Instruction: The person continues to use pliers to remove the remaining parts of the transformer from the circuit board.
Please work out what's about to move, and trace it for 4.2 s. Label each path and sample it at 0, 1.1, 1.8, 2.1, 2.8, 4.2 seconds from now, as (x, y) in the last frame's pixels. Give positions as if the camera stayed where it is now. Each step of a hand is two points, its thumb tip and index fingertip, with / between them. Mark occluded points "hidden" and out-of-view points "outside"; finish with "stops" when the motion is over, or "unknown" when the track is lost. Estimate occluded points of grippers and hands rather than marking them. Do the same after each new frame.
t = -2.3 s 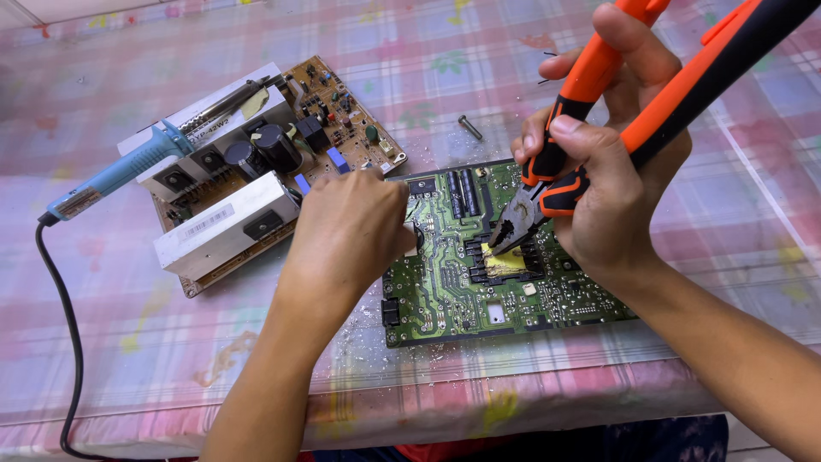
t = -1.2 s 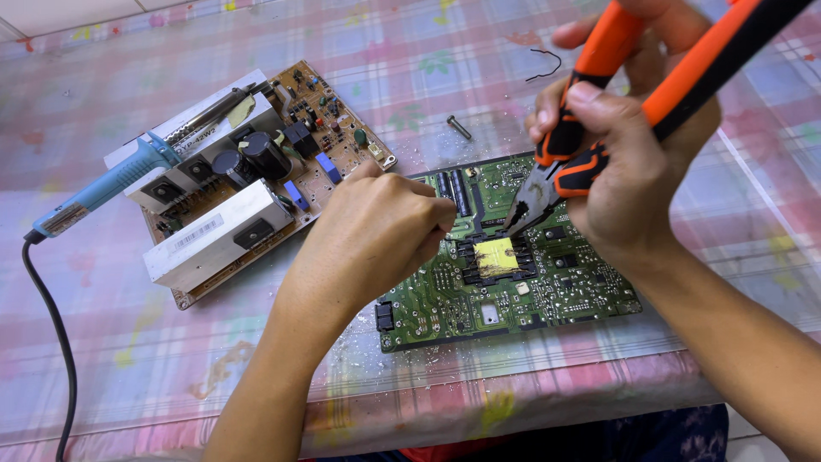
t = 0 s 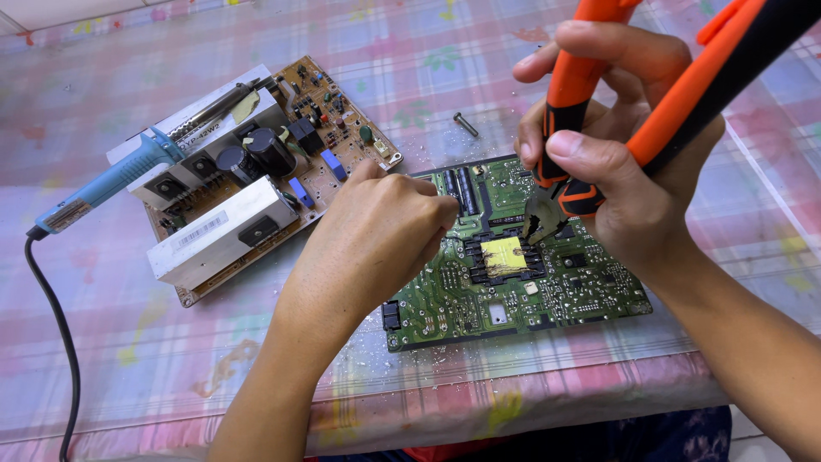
orange and black pliers: (608, 141) (582, 111) (612, 83) (640, 65) (619, 68) (550, 154)
green circuit board with yellow transformer: (509, 252) (509, 252) (509, 252) (507, 245) (527, 256) (534, 254)
thin bent black wire: hidden (482, 149) (514, 125) (531, 102) (536, 112) hidden
left hand: (436, 217)/(423, 241) (492, 146)/(495, 149) (461, 307)/(456, 154) (461, 359)/(463, 260) (389, 238)/(495, 219) (511, 213)/(491, 217)
right hand: (557, 140)/(569, 49) (512, 161)/(509, 132) (530, 104)/(550, 94) (560, 78)/(573, 71) (550, 104)/(565, 83) (519, 202)/(513, 189)

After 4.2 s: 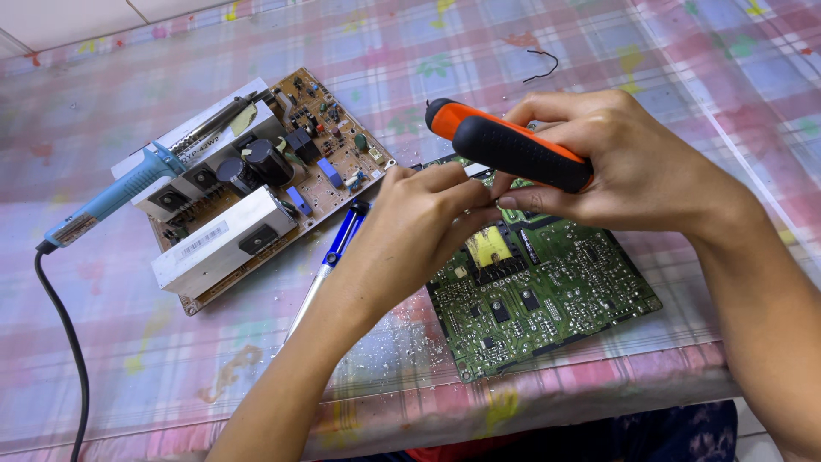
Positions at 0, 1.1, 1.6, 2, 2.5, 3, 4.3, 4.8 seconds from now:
orange and black pliers: (532, 157) (612, 105) (606, 107) (593, 123) (590, 135) (577, 150) stops
left hand: (498, 215)/(480, 219) (468, 232)/(441, 245) (467, 259)/(467, 258) (468, 248)/(452, 264) (468, 259)/(466, 267) (462, 264)/(464, 276) (485, 262)/(477, 283) (498, 250)/(486, 280)
right hand: (505, 204)/(498, 192) (560, 41)/(546, 51) (559, 56)/(543, 63) (539, 88)/(525, 90) (539, 97)/(521, 99) (531, 127)/(510, 122) (530, 128)/(505, 121) (528, 128)/(503, 121)

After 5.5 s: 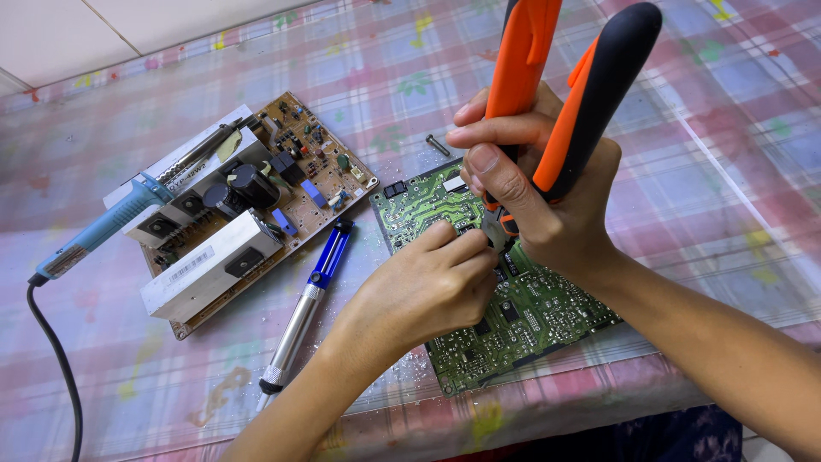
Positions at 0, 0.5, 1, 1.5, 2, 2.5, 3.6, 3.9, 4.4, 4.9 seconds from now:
orange and black pliers: (527, 167) (528, 166) (528, 166) (525, 166) (527, 164) (527, 167) (527, 166) (527, 167) (526, 168) (568, 125)
left hand: (485, 262)/(468, 290) (488, 263)/(469, 292) (489, 280)/(471, 298) (487, 271)/(468, 297) (478, 270)/(467, 283) (482, 263)/(463, 290) (495, 274)/(473, 302) (497, 275)/(472, 304) (472, 276)/(457, 290) (389, 217)/(385, 237)
right hand: (477, 151)/(458, 143) (477, 149)/(458, 142) (478, 147)/(457, 144) (477, 148)/(455, 144) (476, 146)/(458, 141) (478, 150)/(457, 146) (478, 148)/(457, 145) (478, 150)/(457, 146) (477, 152)/(455, 145) (578, 73)/(542, 59)

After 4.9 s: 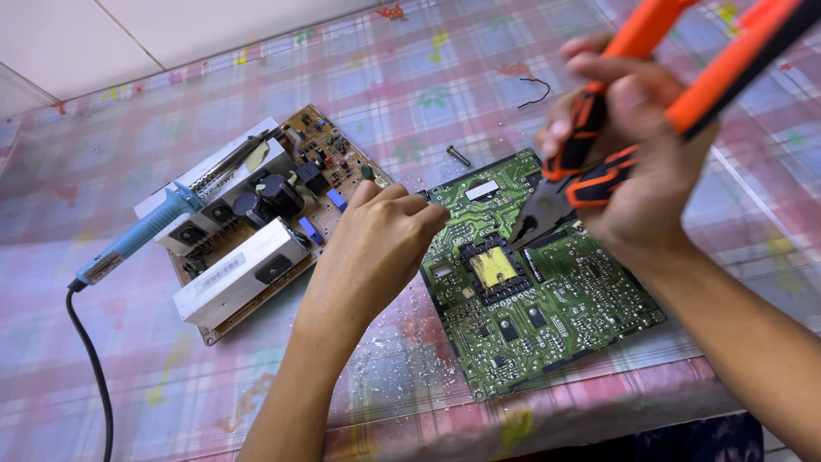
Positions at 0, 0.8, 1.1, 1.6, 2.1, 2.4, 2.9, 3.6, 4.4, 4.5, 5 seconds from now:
orange and black pliers: (608, 139) (475, 151) (514, 148) (509, 151) (488, 161) (512, 154) (546, 129) (513, 148) (523, 141) (527, 140) (500, 145)
left hand: (419, 227)/(415, 246) (379, 230)/(395, 234) (378, 233)/(397, 238) (388, 234)/(401, 243) (396, 238)/(413, 241) (390, 246)/(420, 243) (379, 255)/(410, 246) (386, 245)/(416, 245) (369, 255)/(422, 237) (372, 255)/(423, 236) (476, 199)/(449, 137)
right hand: (621, 91)/(581, 78) (441, 143)/(406, 127) (491, 131)/(459, 118) (485, 139)/(458, 151) (469, 149)/(426, 95) (490, 125)/(461, 133) (560, 47)/(523, 84) (496, 122)/(468, 51) (486, 154)/(475, 88) (499, 152)/(472, 111) (486, 162)/(495, 73)

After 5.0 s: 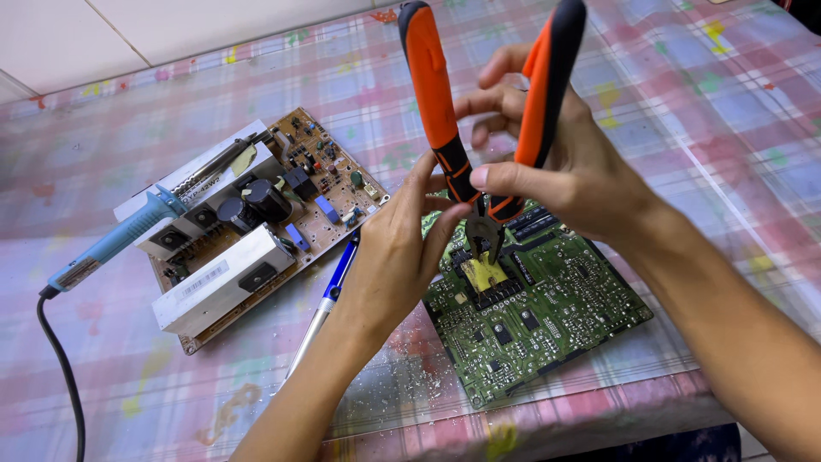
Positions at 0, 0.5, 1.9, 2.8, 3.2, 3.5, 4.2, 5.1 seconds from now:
orange and black pliers: (490, 160) (552, 130) (528, 147) (525, 160) stops
left hand: (466, 212)/(440, 150) (388, 272)/(369, 257) (397, 303)/(390, 306) (469, 286)/(454, 300) (471, 289)/(457, 295) (468, 291)/(468, 294) (499, 285)/(487, 285) (491, 293)/(483, 294)
right hand: (476, 177)/(487, 88) (537, 126)/(482, 94) (509, 154)/(455, 127) (499, 168)/(448, 137) stops

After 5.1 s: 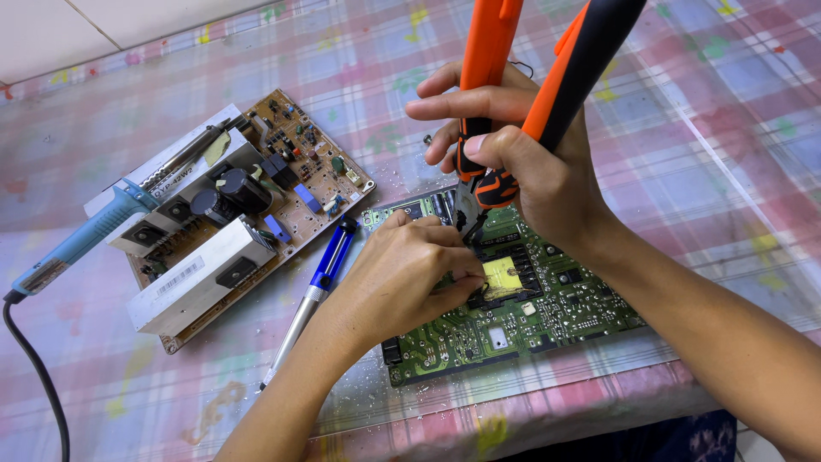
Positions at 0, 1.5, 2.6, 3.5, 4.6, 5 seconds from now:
orange and black pliers: (503, 139) (509, 252) (629, 145) (635, 152) (626, 158) (625, 159)
left hand: (479, 281)/(472, 283) (394, 259)/(406, 268) (440, 259)/(441, 269) (478, 282)/(471, 290) (467, 277)/(485, 291) (470, 280)/(483, 290)
right hand: (476, 151)/(419, 117) (441, 297)/(444, 312) (660, 103)/(602, 92) (660, 112)/(598, 89) (647, 123)/(585, 101) (646, 125)/(584, 103)

